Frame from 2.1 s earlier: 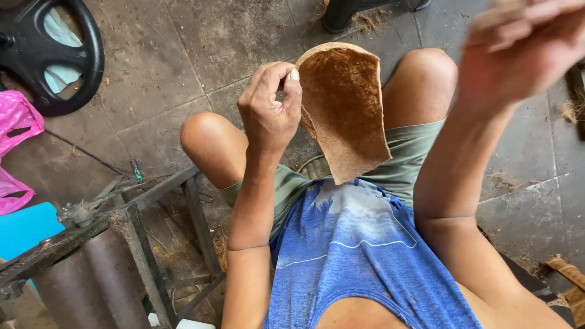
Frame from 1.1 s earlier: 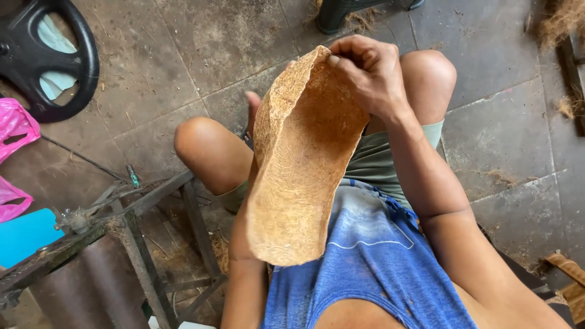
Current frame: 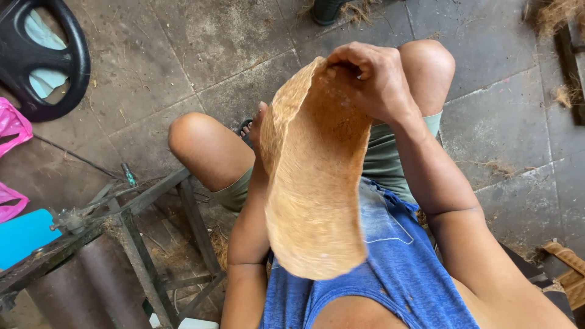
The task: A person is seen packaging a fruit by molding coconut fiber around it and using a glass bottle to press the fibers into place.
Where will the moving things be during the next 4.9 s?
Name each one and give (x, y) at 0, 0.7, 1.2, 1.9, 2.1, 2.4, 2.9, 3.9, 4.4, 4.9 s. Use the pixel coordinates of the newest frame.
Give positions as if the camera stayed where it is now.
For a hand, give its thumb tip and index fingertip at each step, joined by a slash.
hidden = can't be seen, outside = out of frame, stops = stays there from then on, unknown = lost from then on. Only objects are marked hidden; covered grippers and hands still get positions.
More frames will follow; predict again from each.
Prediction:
molded coconut fiber cap: (317, 164) (347, 184) (349, 186) (350, 185) (349, 185) (354, 189) stops
left hand: (279, 113)/(304, 73) (294, 124)/(322, 86) (305, 123)/(331, 89) (298, 123)/(325, 83) (295, 125)/(321, 84) (300, 126)/(324, 86) (300, 129)/(325, 90) (296, 126)/(321, 87) (299, 129)/(327, 85) (305, 126)/(330, 87)
right hand: (329, 70)/(329, 65) (332, 85)/(330, 81) (332, 91)/(344, 92) (369, 80)/(360, 82) (408, 35)/(401, 63) (330, 92)/(333, 58) (336, 92)/(333, 65) (347, 87)/(351, 68) (338, 90)/(342, 68) (348, 89)/(346, 76)

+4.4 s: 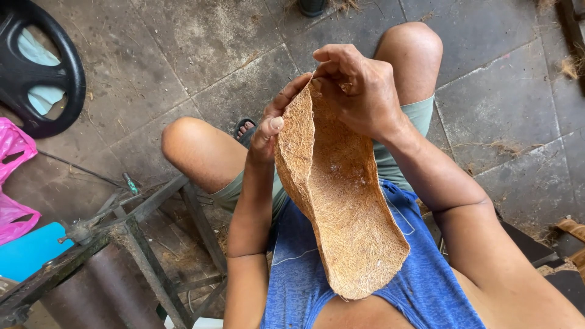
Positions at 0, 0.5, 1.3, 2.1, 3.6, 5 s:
molded coconut fiber cap: (340, 185) (342, 184) (339, 183) (341, 176) (339, 168) (342, 167)
left hand: (281, 123)/(308, 76) (287, 120)/(310, 77) (282, 123)/(312, 77) (280, 119)/(300, 71) (278, 117)/(296, 70) (291, 111)/(304, 70)
right hand: (318, 80)/(319, 57) (328, 78)/(324, 65) (335, 81)/(324, 64) (317, 75)/(309, 70) (341, 39)/(339, 41) (309, 69)/(310, 73)

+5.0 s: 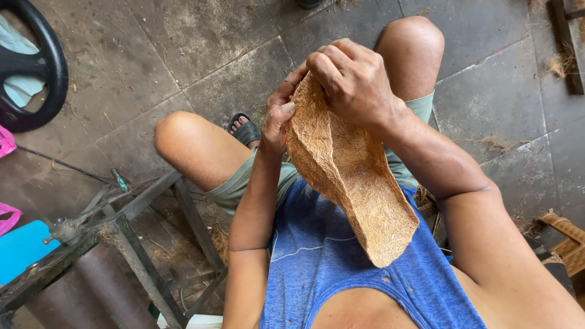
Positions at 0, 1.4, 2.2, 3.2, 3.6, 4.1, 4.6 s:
molded coconut fiber cap: (347, 164) (339, 157) (338, 141) (302, 61) (308, 67) (262, 62) (258, 56)
left hand: (294, 106)/(308, 63) (278, 107)/(295, 65) (272, 100)/(317, 86) (234, 72)/(254, 49) (263, 72)/(271, 62) (266, 84)/(254, 62) (260, 83)/(250, 54)
right hand: (316, 62)/(316, 67) (393, 14)/(372, 11) (313, 40)/(316, 39) (347, 17)/outside (337, 16)/(342, 20) (319, 59)/(298, 29) (306, 82)/(294, 28)

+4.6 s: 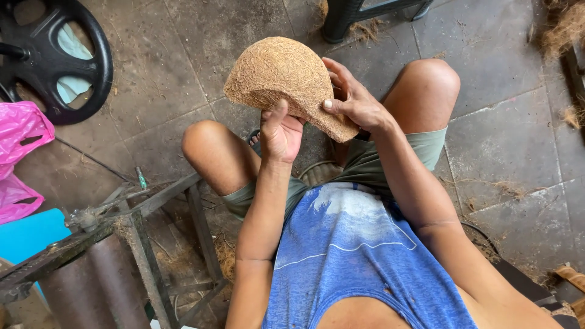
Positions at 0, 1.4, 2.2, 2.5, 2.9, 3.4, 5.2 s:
molded coconut fiber cap: (285, 80) (285, 64) (306, 54) (360, 37) (410, 61) (378, 91) (386, 89)
green glass bottle: (313, 111) (313, 111) (313, 111) (313, 111) (313, 111) (313, 111) (283, 83)
left hand: (284, 103)/(278, 78) (311, 109)/(286, 74) (310, 101)/(306, 71) (345, 106)/(340, 60) (395, 88)/(379, 36) (363, 89)/(348, 63) (304, 124)/(280, 109)
right hand: (325, 105)/(319, 60) (329, 72)/(323, 30) (363, 72)/(349, 21) (407, 49)/outside (436, 54)/(454, 13) (401, 59)/(393, 42) (349, 142)/(329, 132)

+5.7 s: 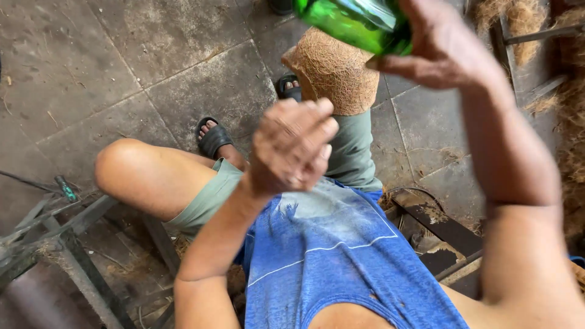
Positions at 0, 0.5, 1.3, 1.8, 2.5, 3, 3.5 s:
molded coconut fiber cap: (336, 73) (336, 73) (336, 73) (336, 73) (363, 68) (343, 73) (367, 72)
green glass bottle: (298, 56) (365, 40) (403, 100) (352, 31) (416, 40) (365, 32) (362, 43)
left hand: (325, 146)/(333, 120) (367, 8)/(363, 20) (414, 148)/(414, 90) outside/(337, 17) (371, 102)/(340, 40) (330, 87)/(303, 41) outside/(357, 17)

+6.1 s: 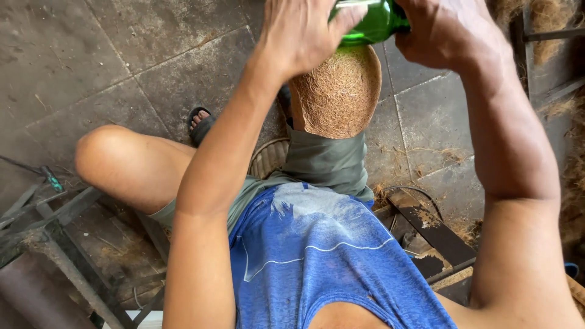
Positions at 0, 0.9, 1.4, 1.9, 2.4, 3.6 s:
molded coconut fiber cap: (336, 87) (336, 87) (336, 87) (336, 87) (336, 87) (323, 69)
green glass bottle: (364, 23) (381, 65) (392, 140) (364, 91) (392, 72) (392, 47)
left hand: (363, 15)/(327, 33) (364, 78)/(361, 42) (385, 194)/(394, 136) (378, 114)/(355, 62) (319, 79)/(316, 36) (273, 56)/(276, 59)
right hand: (409, 31)/(405, 11) (437, 42)/(427, 49) (422, 131)/(425, 120) (389, 91)/(387, 86) (399, 120)/(412, 99) (406, 98)/(413, 60)

